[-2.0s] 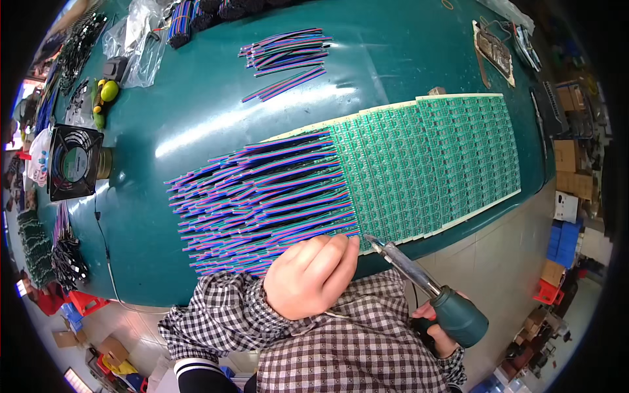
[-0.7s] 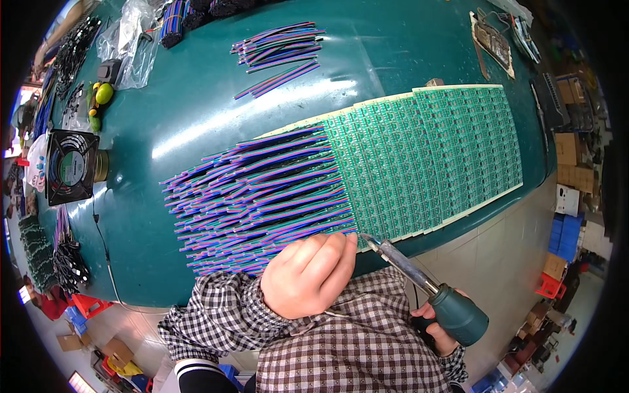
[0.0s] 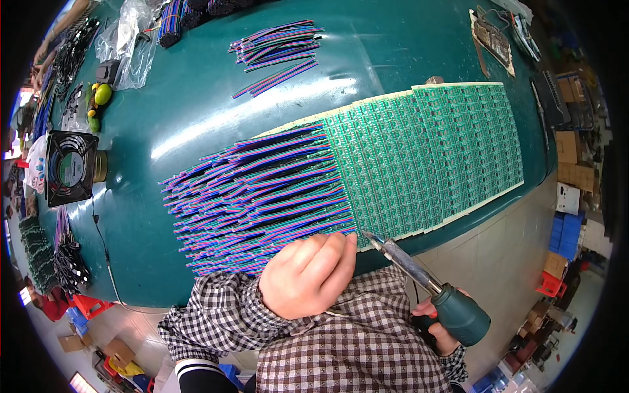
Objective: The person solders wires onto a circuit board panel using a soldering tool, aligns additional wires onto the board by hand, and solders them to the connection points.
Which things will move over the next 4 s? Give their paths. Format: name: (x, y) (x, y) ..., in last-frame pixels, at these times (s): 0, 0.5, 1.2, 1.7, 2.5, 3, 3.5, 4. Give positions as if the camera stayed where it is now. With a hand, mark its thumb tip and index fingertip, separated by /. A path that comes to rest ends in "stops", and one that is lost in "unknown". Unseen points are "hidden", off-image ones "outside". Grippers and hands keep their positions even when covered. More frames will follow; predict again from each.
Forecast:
right hand: (420, 329)/(421, 305) (421, 327)/(422, 309) (422, 326)/(420, 309) (430, 329)/(436, 289) (424, 326)/(423, 310) (422, 326)/(422, 308) (421, 329)/(424, 304) (420, 330)/(427, 302)

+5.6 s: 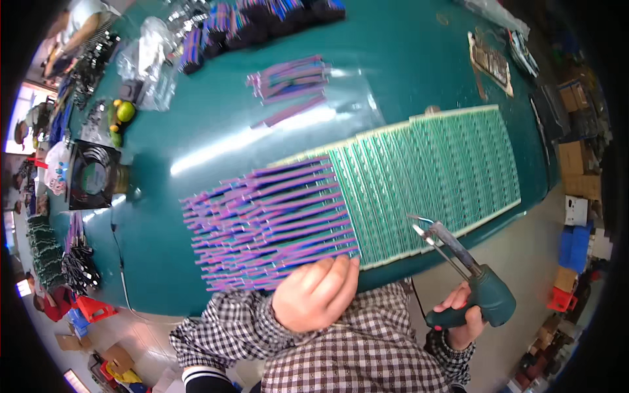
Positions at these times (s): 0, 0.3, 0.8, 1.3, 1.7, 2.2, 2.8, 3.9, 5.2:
green soldering gun: (483, 282) (501, 258) (499, 255) (501, 266) (492, 281) (470, 304) (447, 316) stops
multicolored ribbon wire: (322, 257) (324, 271) (324, 271) (324, 271) hidden hidden hidden hidden hidden
multicolored ribbon wire: (302, 116) (302, 116) (301, 125) (283, 142) (332, 267) stops
left hand: (339, 285)/(355, 264) (300, 171)/(314, 155) (308, 123)/(302, 117) (294, 151)/(292, 144) (344, 282)/(360, 262) (342, 287)/(357, 264) stops
right hand: (471, 315)/(457, 295) (496, 285)/(482, 256) (494, 277)/(480, 251) (494, 294)/(481, 266) (482, 311)/(473, 279) (458, 336)/(451, 305) (424, 345)/(431, 321) (421, 346)/(430, 320) (419, 347)/(430, 318)

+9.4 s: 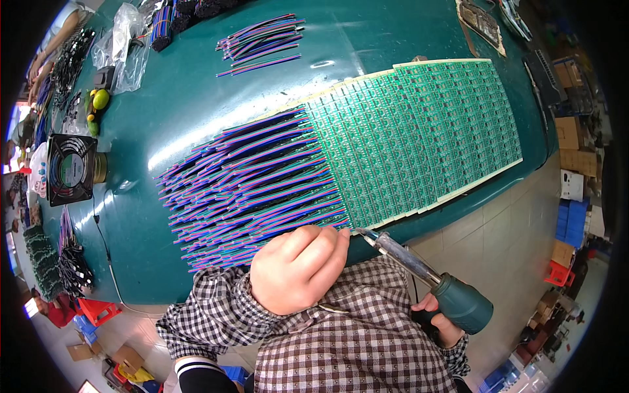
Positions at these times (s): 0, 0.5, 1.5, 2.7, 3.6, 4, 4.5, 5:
green soldering gun: (447, 287) (446, 288) (453, 287) (512, 178) (497, 167) (473, 173) (448, 192) (444, 193)
multicolored ribbon wire: (314, 235) (314, 236) (315, 237) (305, 249) stops
multicolored ribbon wire: (269, 63) (269, 63) (269, 63) (273, 82) (282, 123) stops
left hand: (330, 258)/(343, 234) (333, 252)/(342, 237) (334, 253)/(342, 238) (288, 83)/(280, 77) (302, 152)/(314, 115) stops
right hand: (424, 322)/(433, 285) (422, 322)/(430, 293) (427, 321)/(437, 286) (515, 205)/(485, 179) (500, 203)/(473, 169) (469, 211)/(449, 180) (418, 233)/(435, 199) (413, 236)/(434, 200)

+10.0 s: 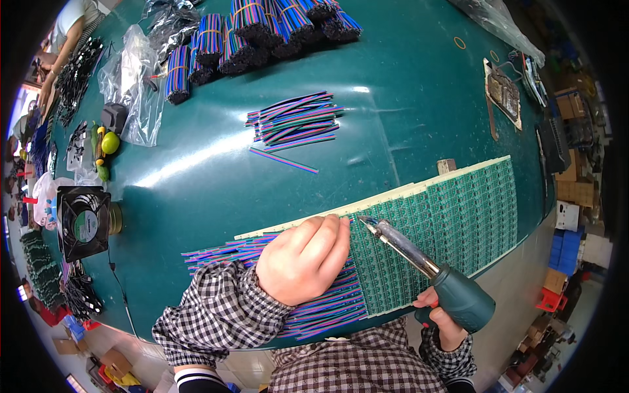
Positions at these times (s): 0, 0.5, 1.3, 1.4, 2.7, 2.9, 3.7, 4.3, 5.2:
green soldering gun: (447, 279) (445, 282) (445, 283) (445, 283) (471, 267) (476, 268) (468, 274) (449, 283) (449, 281)
multicolored ribbon wire: (284, 160) (284, 160) (284, 160) (284, 160) (284, 164) (281, 165) (321, 232) stops
left hand: (331, 248)/(344, 219) (335, 246)/(343, 220) (332, 246)/(345, 221) (333, 246)/(345, 221) (292, 172)/(296, 162) (292, 169)/(290, 162) (332, 255)/(347, 226) stops
right hand: (418, 314)/(434, 284) (416, 316)/(431, 289) (415, 315)/(432, 289) (416, 315)/(432, 289) (462, 298)/(456, 263) (465, 297)/(457, 264) (456, 305)/(450, 269) (424, 314)/(436, 285) (416, 315)/(435, 282)

